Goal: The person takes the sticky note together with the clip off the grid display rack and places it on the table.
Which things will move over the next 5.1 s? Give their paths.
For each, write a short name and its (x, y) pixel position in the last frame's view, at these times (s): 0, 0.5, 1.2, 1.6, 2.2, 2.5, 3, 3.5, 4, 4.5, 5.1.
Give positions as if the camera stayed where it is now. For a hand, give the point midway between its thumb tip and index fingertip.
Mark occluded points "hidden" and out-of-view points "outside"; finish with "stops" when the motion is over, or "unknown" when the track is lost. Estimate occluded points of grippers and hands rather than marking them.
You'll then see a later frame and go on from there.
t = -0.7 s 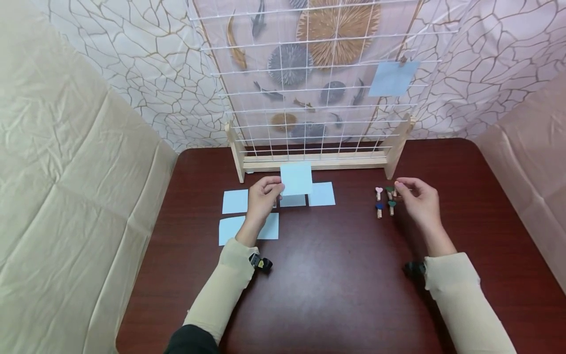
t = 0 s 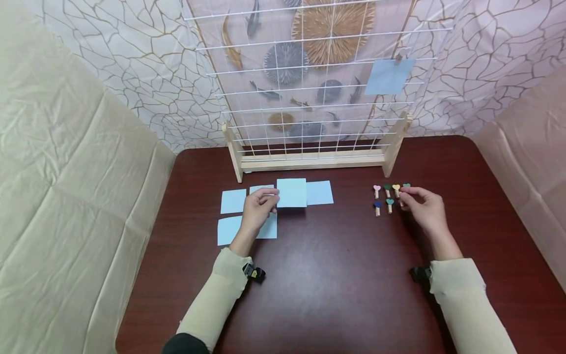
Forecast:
light blue sticky note: (292, 193) (293, 209) (294, 217) stops
left hand: (285, 194) (288, 207) (289, 215) (290, 218) (289, 222) (292, 216) (299, 199) (313, 184) (324, 172) (331, 162) (342, 153)
right hand: (405, 191) (402, 197) (402, 198) (403, 199) (405, 197) (405, 192) (402, 176) (403, 150) (403, 133) (405, 117) (407, 102)

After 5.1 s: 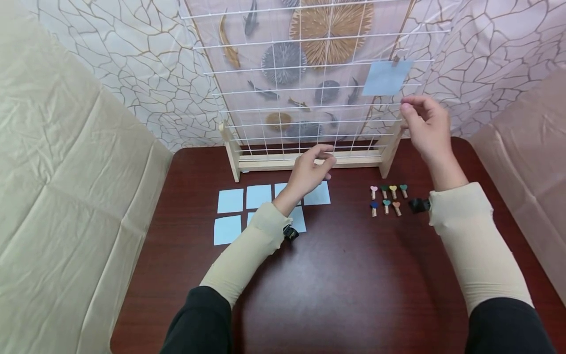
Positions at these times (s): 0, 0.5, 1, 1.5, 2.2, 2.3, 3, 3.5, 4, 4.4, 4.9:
light blue sticky note: (386, 79) (386, 79) (386, 79) (386, 79) (386, 79) (386, 79) (386, 79) (386, 80) (385, 86) (371, 98) (369, 110)
pale pink heart wooden clip: (395, 60) (395, 60) (395, 60) (395, 60) (395, 60) (395, 60) (400, 56) (402, 57) (414, 56) (417, 67) (404, 82)
left hand: (339, 154) (346, 143) (355, 127) (362, 108) (369, 91) (369, 90) (373, 85) (375, 87) (371, 93) (358, 105) (355, 114)
right hand: (404, 103) (407, 89) (412, 74) (414, 63) (408, 52) (406, 52) (403, 53) (402, 54) (414, 52) (418, 63) (407, 77)

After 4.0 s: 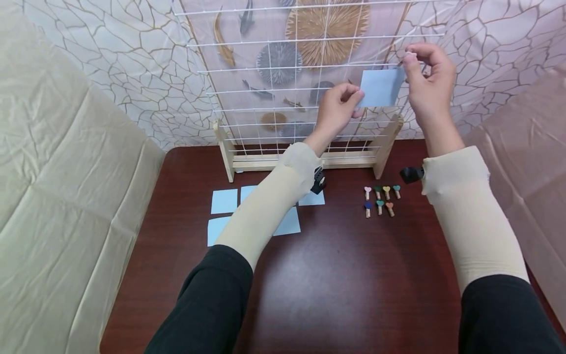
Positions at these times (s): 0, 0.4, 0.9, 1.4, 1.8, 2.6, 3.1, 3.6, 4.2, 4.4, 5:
light blue sticky note: (380, 88) (366, 99) (364, 111) (357, 121) (350, 134) (337, 159) (330, 168) (328, 184) (324, 191) (322, 193) (319, 200)
pale pink heart wooden clip: (409, 58) (412, 69) (399, 84) (406, 98) (406, 113) (404, 139) (406, 149) (410, 159) (413, 170) (414, 173) (410, 182)
left hand: (366, 94) (353, 106) (350, 115) (345, 126) (339, 138) (328, 161) (322, 171) (320, 185) (317, 192) (316, 194) (312, 199)
right hand: (409, 54) (413, 65) (402, 79) (407, 94) (409, 110) (405, 135) (408, 146) (411, 157) (414, 167) (415, 171) (413, 179)

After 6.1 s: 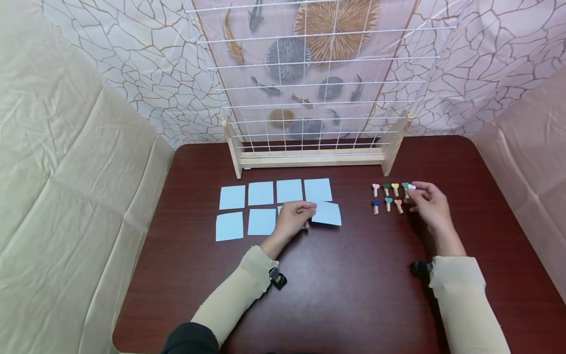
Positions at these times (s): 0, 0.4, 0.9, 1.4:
left hand: (321, 208) (322, 212) (322, 220) (321, 220)
right hand: (414, 187) (412, 190) (410, 196) (412, 199)

